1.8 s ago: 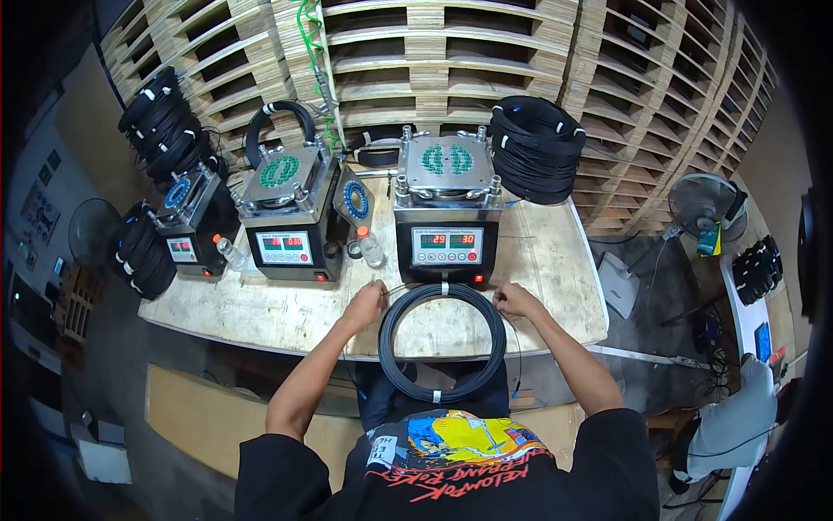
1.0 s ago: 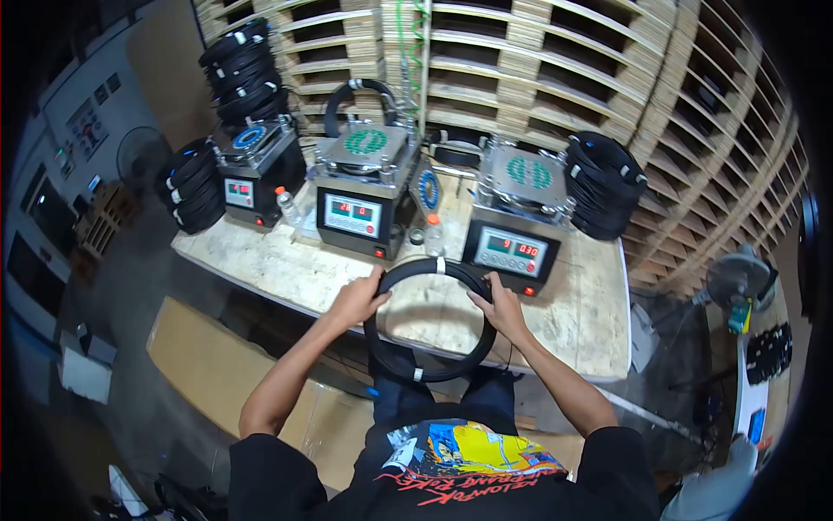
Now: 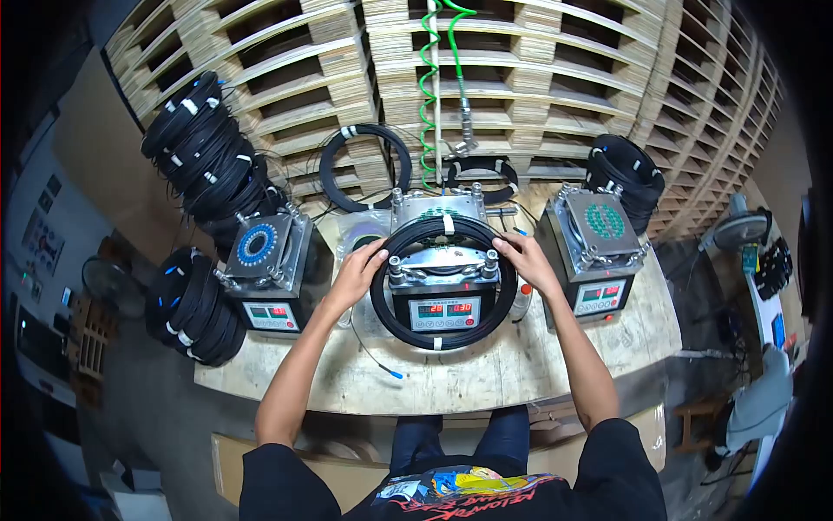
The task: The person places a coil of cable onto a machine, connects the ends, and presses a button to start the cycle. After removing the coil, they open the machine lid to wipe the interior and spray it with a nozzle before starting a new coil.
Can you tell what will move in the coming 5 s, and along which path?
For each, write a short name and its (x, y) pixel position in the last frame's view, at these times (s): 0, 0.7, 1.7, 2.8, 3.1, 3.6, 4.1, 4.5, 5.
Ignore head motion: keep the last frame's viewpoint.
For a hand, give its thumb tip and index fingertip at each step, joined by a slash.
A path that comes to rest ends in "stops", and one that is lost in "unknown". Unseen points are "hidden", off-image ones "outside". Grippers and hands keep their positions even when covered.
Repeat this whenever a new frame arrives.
coil of black cable with blue connectors: (444, 283) (443, 290) (444, 306) (443, 290) (443, 284) stops
left hand: (386, 251)/(388, 239) (386, 258)/(384, 241) (447, 337)/(454, 338) (340, 235)/(336, 231) (373, 187)/(376, 183) (407, 187)/(406, 186) (404, 189)/(407, 178) (413, 194)/(408, 188) (423, 204)/(418, 201)
right hand: (497, 242)/(496, 240) (493, 240)/(493, 234) (463, 320)/(466, 321) (538, 216)/(533, 218) (495, 190)/(496, 185) (456, 198)/(453, 189) (461, 200)/(460, 199) (451, 204)/(447, 200) (447, 211)/(447, 204)

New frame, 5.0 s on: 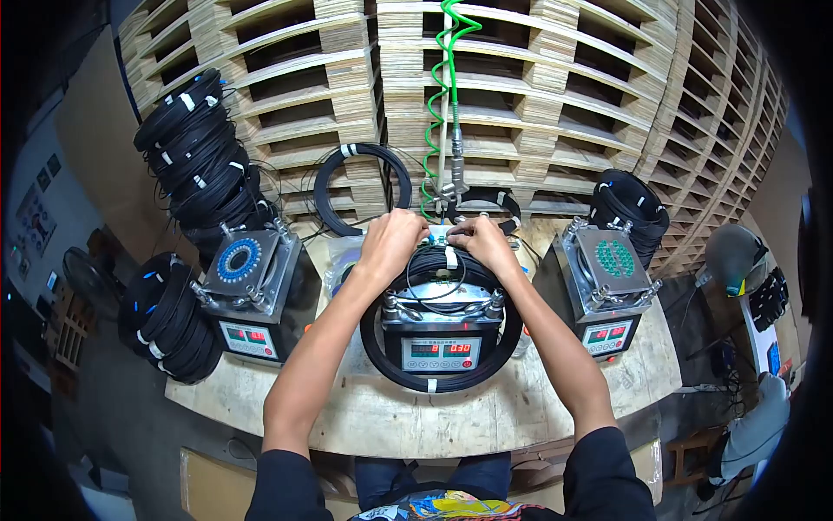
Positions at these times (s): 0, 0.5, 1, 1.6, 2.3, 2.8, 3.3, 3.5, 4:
left hand: (426, 231)/(421, 228) (425, 223)/(423, 224) (426, 234)/(429, 230) (439, 231)/(446, 220) (437, 231)/(443, 217) (436, 230)/(447, 216) (437, 227)/(450, 218) (434, 228)/(449, 217) (428, 219)/(423, 216)
right hand: (451, 241)/(451, 233) (451, 241)/(452, 234) (451, 241)/(452, 233) (459, 215)/(473, 207) (472, 201)/(485, 220) (493, 210)/(486, 202) (486, 208)/(480, 202) (485, 212)/(479, 200) (476, 245)/(481, 223)

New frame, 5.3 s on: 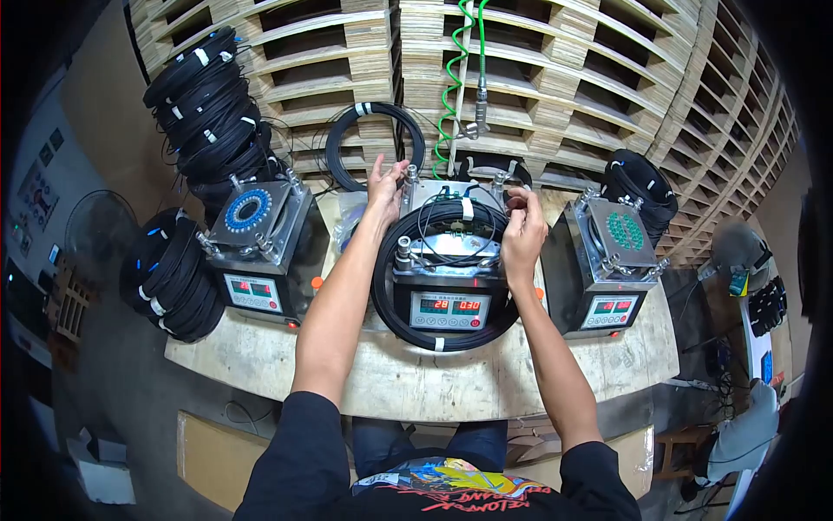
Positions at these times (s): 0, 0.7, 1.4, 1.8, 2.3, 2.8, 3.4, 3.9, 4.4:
left hand: (399, 164)/(382, 155) (434, 273)/(395, 224) (386, 262)/(374, 264) (384, 265)/(368, 261) (387, 259)/(365, 238) (393, 254)/(385, 240) stops
right hand: (520, 211)/(512, 196) (525, 209)/(518, 197) (524, 210)/(518, 199) (523, 211)/(519, 199) (529, 227)/(528, 214) (478, 269)/(527, 235) (532, 273)/(533, 269) (535, 265)/(535, 259) (501, 300)/(516, 291)

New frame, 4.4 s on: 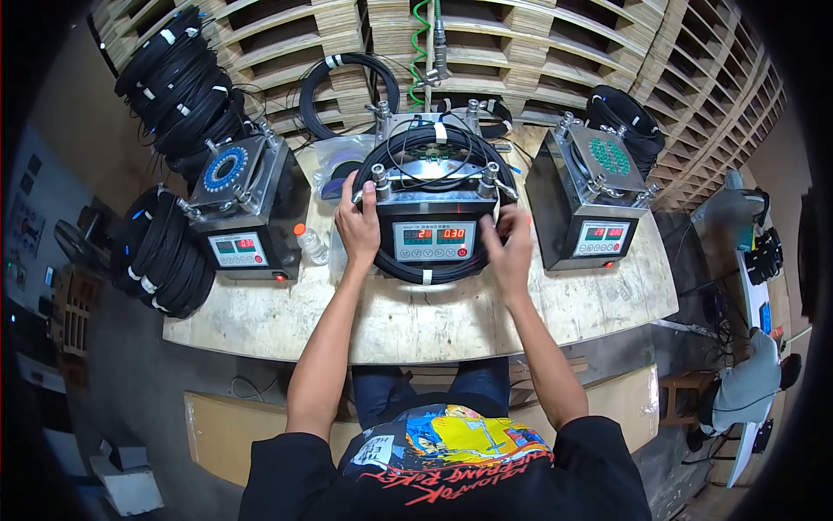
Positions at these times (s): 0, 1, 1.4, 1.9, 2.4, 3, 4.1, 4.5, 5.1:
left hand: (368, 182)/(358, 175) (380, 188)/(362, 183) (380, 191)/(363, 189) (369, 198)/(350, 183) (369, 199)/(360, 196) (369, 102)/(373, 111) (398, 113)/(375, 98) (398, 123)/(374, 103) (398, 120)/(384, 110)
right hand: (485, 222)/(499, 212) (503, 208)/(523, 182) (503, 201)/(519, 171) (512, 202)/(526, 173) (510, 183)/(515, 190) (476, 102)/(475, 111) (468, 99)/(474, 99) (456, 107)/(470, 99) (473, 100)/(477, 103)

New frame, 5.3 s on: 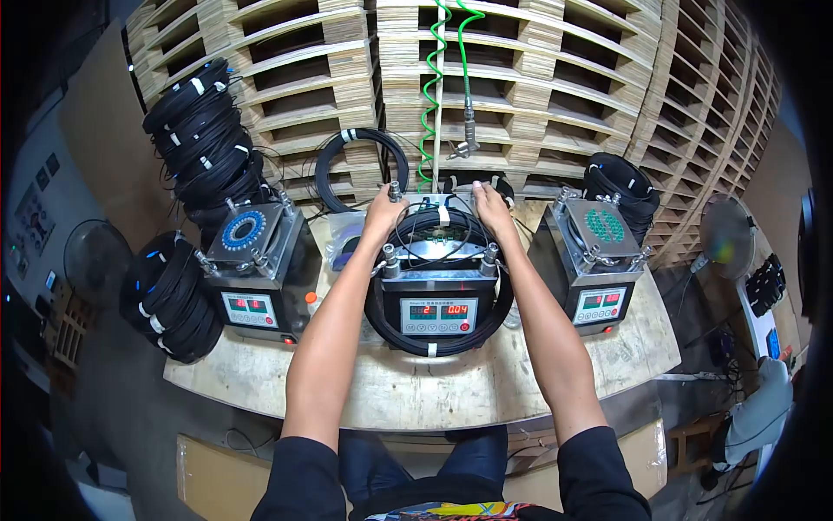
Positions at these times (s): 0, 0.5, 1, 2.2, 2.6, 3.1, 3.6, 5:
left hand: (406, 201)/(393, 186) (406, 199)/(392, 184) (413, 200)/(392, 188) (403, 184)/(375, 176) (397, 178)/(375, 177) (387, 175)/(367, 175) (387, 176)/(379, 180) (411, 191)/(395, 182)

